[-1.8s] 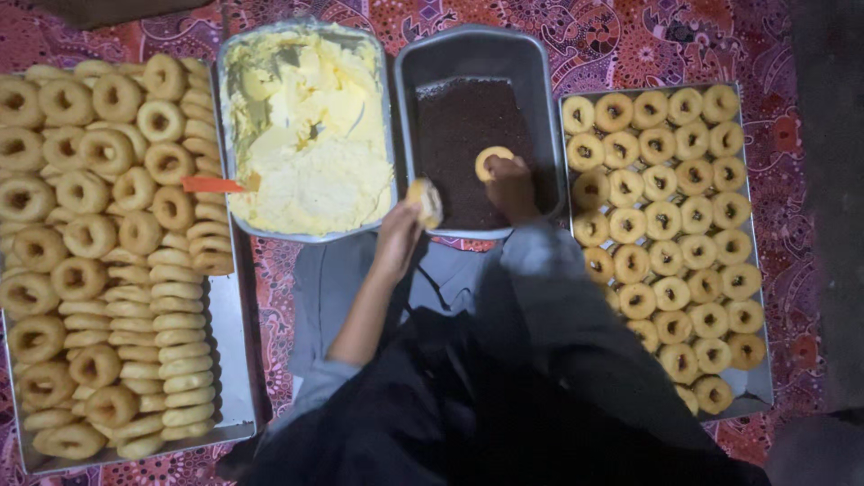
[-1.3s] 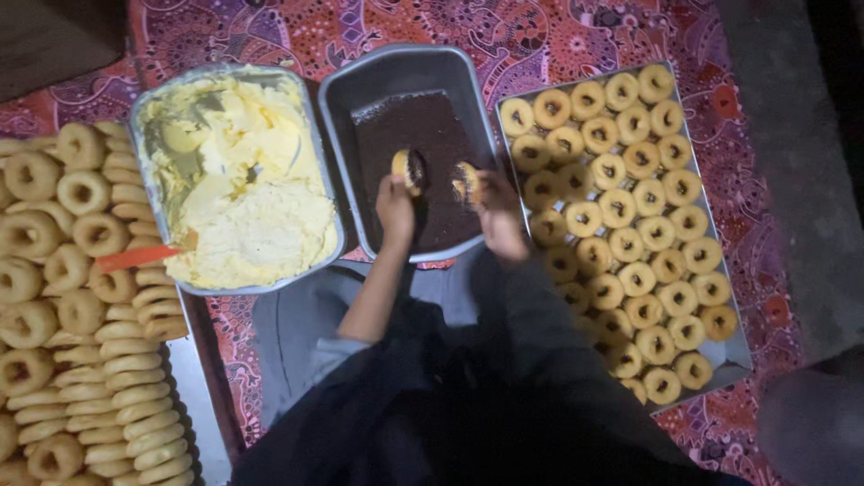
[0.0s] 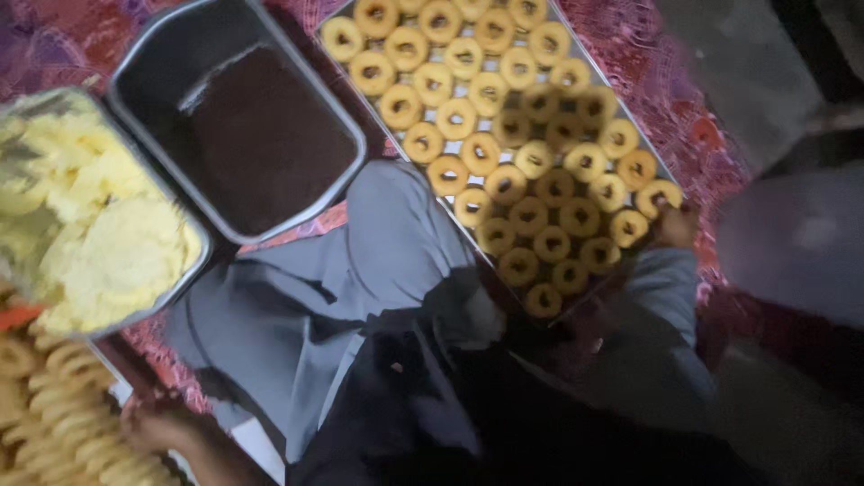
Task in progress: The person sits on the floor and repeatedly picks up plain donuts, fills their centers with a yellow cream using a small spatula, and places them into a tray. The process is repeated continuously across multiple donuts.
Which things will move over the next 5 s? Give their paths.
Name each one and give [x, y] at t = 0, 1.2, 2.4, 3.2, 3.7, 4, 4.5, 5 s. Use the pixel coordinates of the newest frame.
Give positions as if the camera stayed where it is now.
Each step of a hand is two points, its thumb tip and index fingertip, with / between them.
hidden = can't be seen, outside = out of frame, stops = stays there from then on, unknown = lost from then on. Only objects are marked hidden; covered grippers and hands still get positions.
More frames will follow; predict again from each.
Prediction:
ring donut: [659, 198] hidden [626, 222] stops
gray tub of chocolate sprinkles: [238, 119] [238, 119] [238, 119] [184, 67] [208, 72] [212, 104] [235, 118] [235, 118]
ring donut: [94, 371] [94, 371] [94, 371] [94, 371] [94, 371] [94, 371] [73, 367] [102, 357]
ring donut: [78, 357] [78, 357] [78, 357] [78, 357] [78, 357] [78, 357] [78, 357] [104, 378]
left hand: [136, 386]/[138, 384] [216, 351]/[189, 357] [158, 341]/[161, 331] [178, 313]/[130, 327] [178, 318]/[151, 308] [173, 320]/[163, 321] [89, 358]/[44, 399] [102, 364]/[96, 388]
right hand: [663, 191]/[675, 185] [489, 207]/[501, 185] [407, 208]/[408, 190] [273, 184]/[274, 156] [283, 183]/[287, 165] [285, 206]/[289, 180] [293, 221]/[284, 233] [250, 299]/[236, 294]

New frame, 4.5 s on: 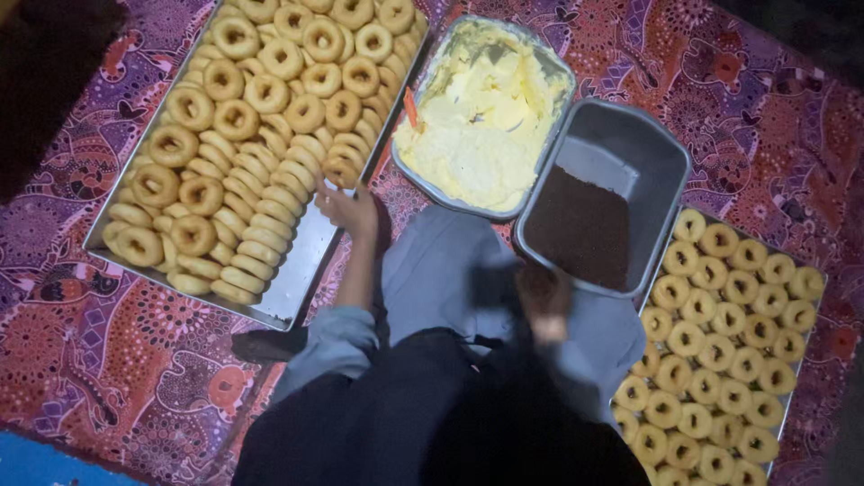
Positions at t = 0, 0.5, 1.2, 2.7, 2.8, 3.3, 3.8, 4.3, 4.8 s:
ring donut: [339, 173] [357, 188] [456, 184] [464, 171] [423, 197] [476, 165] [489, 196] [606, 234] [603, 202]
ring donut: [344, 158] [347, 201] [424, 232] [428, 210] [419, 216] [419, 208] [460, 214] [579, 208] [575, 213]
left hand: [358, 182]/[316, 171] [363, 195]/[337, 200] [403, 216]/[421, 217] [408, 210]/[421, 197] [405, 209]/[419, 196] [400, 213]/[412, 200] [439, 214]/[456, 205] [574, 214]/[574, 205] [571, 204]/[587, 204]
right hand: [558, 268]/[546, 266] [489, 275]/[477, 260] [456, 204]/[456, 182] [460, 178]/[456, 162] [443, 209]/[434, 192] [467, 187]/[460, 169] [490, 217]/[492, 197] [618, 243]/[619, 235] [608, 224]/[619, 206]

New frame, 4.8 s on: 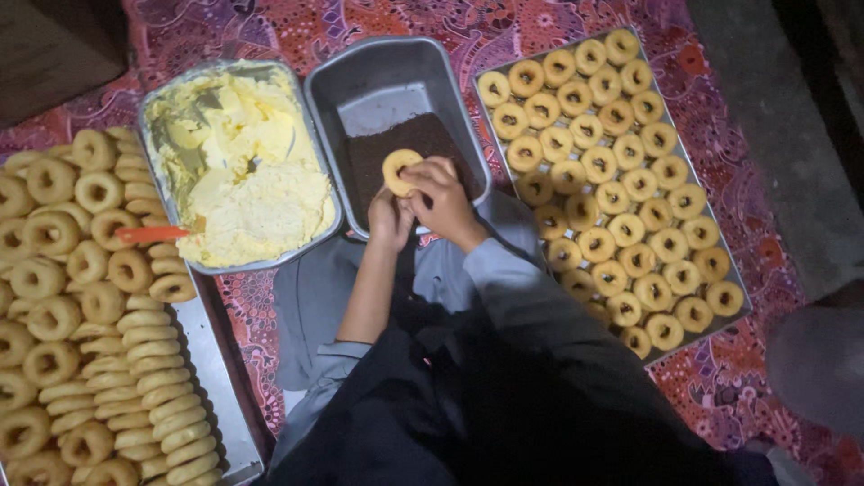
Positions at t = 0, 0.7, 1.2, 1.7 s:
ring donut: [402, 171] [635, 211] [652, 69] [627, 56]
ring donut: [401, 188] [539, 122] [634, 76] [618, 68]
left hand: [393, 182]/[405, 171] [336, 279]/[324, 270] [341, 314]/[316, 304] [350, 318]/[327, 303]
right hand: [415, 191]/[407, 172] [642, 217]/[636, 213] [664, 72]/[652, 67] [620, 54]/[639, 58]

